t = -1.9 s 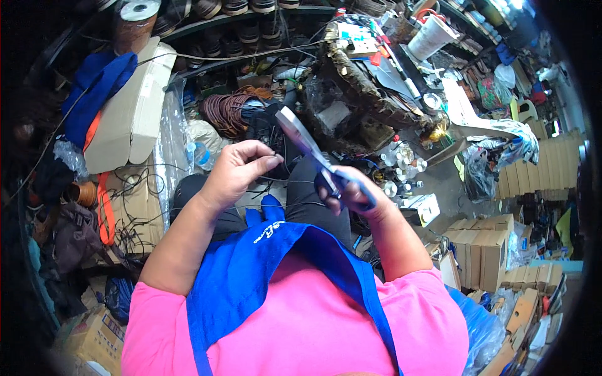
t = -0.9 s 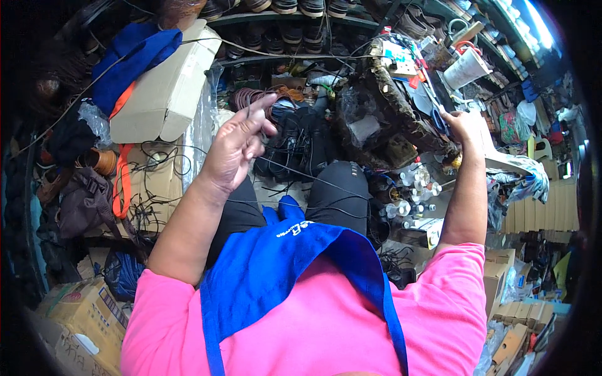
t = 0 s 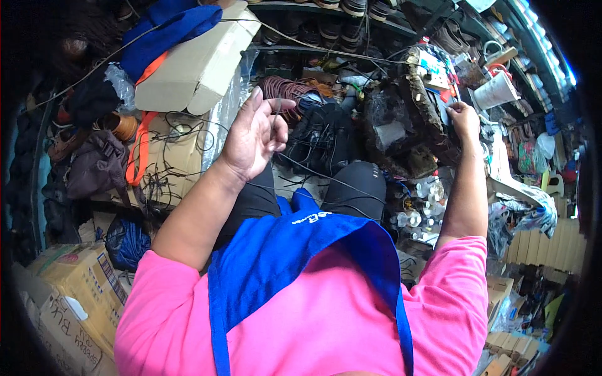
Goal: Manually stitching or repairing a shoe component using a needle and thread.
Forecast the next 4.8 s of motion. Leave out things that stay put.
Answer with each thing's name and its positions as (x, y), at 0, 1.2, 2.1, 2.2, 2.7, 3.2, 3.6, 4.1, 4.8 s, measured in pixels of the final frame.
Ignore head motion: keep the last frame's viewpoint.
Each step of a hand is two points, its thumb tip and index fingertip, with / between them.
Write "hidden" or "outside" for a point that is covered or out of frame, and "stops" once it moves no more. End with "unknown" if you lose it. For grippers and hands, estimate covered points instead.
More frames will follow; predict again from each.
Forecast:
long black thread: (278, 150) (339, 144) (289, 125) (294, 124) (298, 123) (300, 122) (302, 123) (298, 127) (307, 133)
thin sewing needle: hidden (356, 114) (334, 121) (327, 119) (305, 122) (306, 123) (308, 125) (311, 129) (315, 135)
left hand: (258, 91)/(293, 108) (331, 154)/(329, 157) (283, 134)/(294, 131) (288, 136)/(299, 133) (290, 135)/(301, 131) (292, 135)/(302, 132) (294, 136)/(301, 134) (296, 138)/(301, 138) (287, 140)/(296, 126)
right hand: (447, 109)/(450, 107) (348, 116)/(353, 123) (340, 122)/(336, 113) (339, 120)/(342, 114) (322, 126)/(329, 124) (321, 126)/(328, 125) (320, 127)/(328, 125) (311, 148)/(312, 145) (324, 137)/(329, 135)

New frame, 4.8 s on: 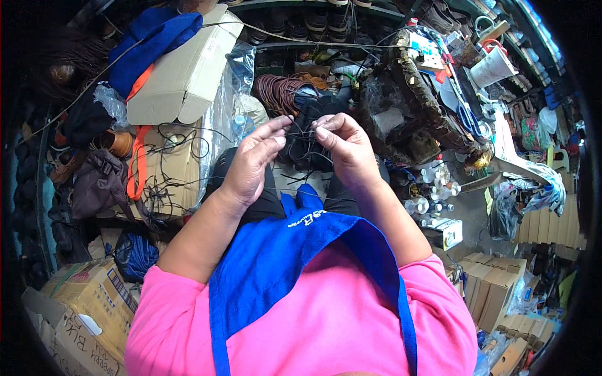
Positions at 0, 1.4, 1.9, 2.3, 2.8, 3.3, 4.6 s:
long black thread: (301, 130) (305, 148) (256, 161) (209, 186) (212, 185) (213, 186) (206, 176)
pale lump of wax: (174, 141) (174, 141) (174, 141) (174, 141) (174, 141) (180, 121) (202, 141)
left hand: (281, 139)/(291, 123) (302, 152)/(302, 148) (250, 166)/(251, 162) (202, 189)/(201, 188) (207, 196)/(204, 191) (209, 196)/(204, 191) (199, 176)/(195, 174)
right hand: (319, 132)/(324, 130) (309, 143)/(315, 143) (268, 120)/(265, 114) (195, 148)/(194, 140) (179, 156)/(179, 152) (183, 124)/(185, 120) (201, 156)/(203, 143)

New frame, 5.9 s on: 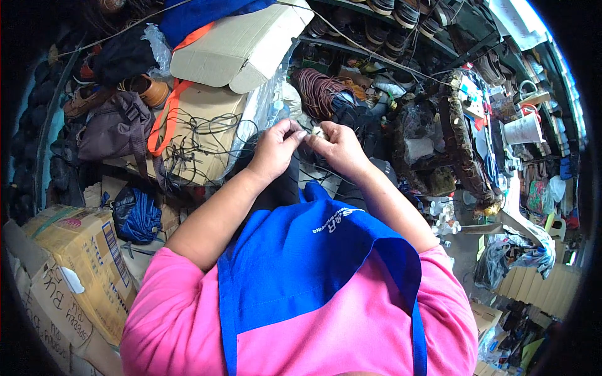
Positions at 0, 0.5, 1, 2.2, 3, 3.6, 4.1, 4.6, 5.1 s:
long black thread: (307, 137) (331, 133) (341, 129) (301, 145) (257, 160) (321, 134) (329, 134) (336, 143) (333, 136)
pale lump of wax: (318, 133) (343, 135) (351, 150) (294, 104) (205, 95) stops
left hand: (303, 133)/(302, 135) (331, 123)/(328, 125) (333, 114)/(331, 120) (297, 136)/(297, 141) (243, 130)/(251, 132) (308, 128)/(317, 130) (315, 132)/(319, 116) (327, 143)/(330, 137) (329, 127)/(327, 127)
right hand: (307, 137)/(318, 144) (331, 138)/(343, 146) (334, 158)/(346, 158) (294, 114)/(290, 101) (254, 93)/(252, 87) (331, 133)/(324, 126) (340, 145)/(336, 119) (330, 156)/(329, 121) (337, 137)/(337, 132)

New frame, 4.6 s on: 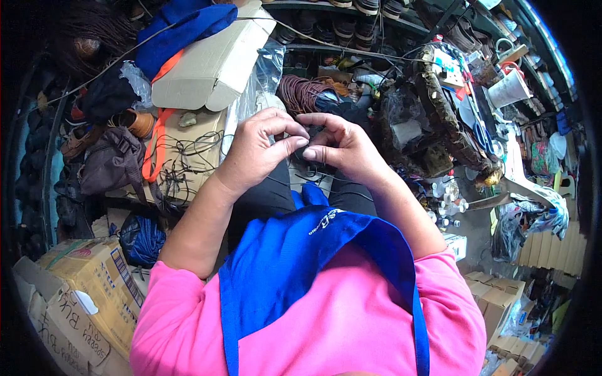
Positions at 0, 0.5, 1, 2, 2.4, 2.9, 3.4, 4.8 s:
long black thread: (309, 141) (305, 135) (307, 132) (319, 127) (316, 125) (314, 133) (295, 144) (308, 133)
thin sewing needle: (315, 134) (312, 132) (309, 129) hidden hidden (319, 132) hidden (304, 127)
left hand: (300, 143)/(301, 137) (299, 127)/(297, 127) (299, 119)/(304, 113) (307, 130)/(314, 129) (313, 127)/(318, 128) (303, 135)/(303, 128) (314, 153)/(318, 148) (303, 147)/(306, 134)
right hand: (305, 154)/(300, 122) (309, 135)/(309, 131) (317, 131)/(315, 129) (331, 119)/(326, 114) (326, 126)/(321, 123) (328, 121)/(323, 120) (301, 143)/(300, 137) (315, 135)/(317, 133)

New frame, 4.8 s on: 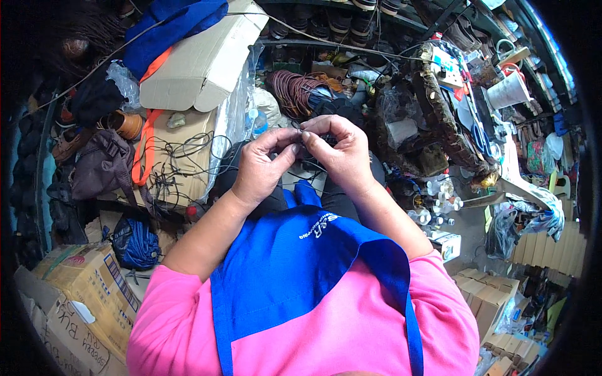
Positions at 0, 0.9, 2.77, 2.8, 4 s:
left hand: (295, 148)/(298, 135) (292, 150)/(295, 137) (283, 146)/(285, 139) (283, 147)/(285, 141) (298, 130)/(297, 130)
right hand: (308, 136)/(309, 134) (304, 139)/(308, 137) (300, 148)/(305, 143) (300, 148)/(305, 144) (307, 139)/(306, 137)

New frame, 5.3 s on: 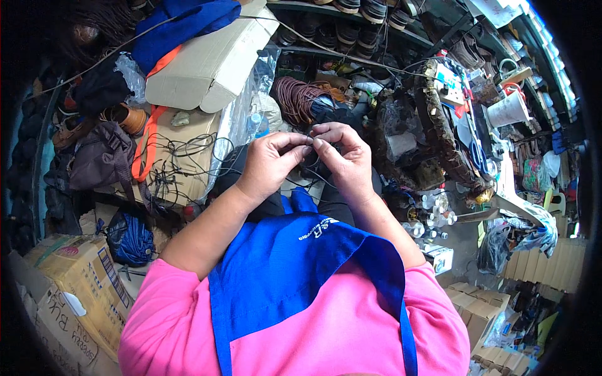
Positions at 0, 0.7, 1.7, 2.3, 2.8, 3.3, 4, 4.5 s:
left hand: (307, 151)/(309, 144) (302, 153)/(304, 145) (299, 153)/(301, 147) (299, 152)/(300, 145) (299, 153)/(301, 145) (298, 153)/(299, 144) (292, 147)/(299, 137) (294, 136)/(289, 138)

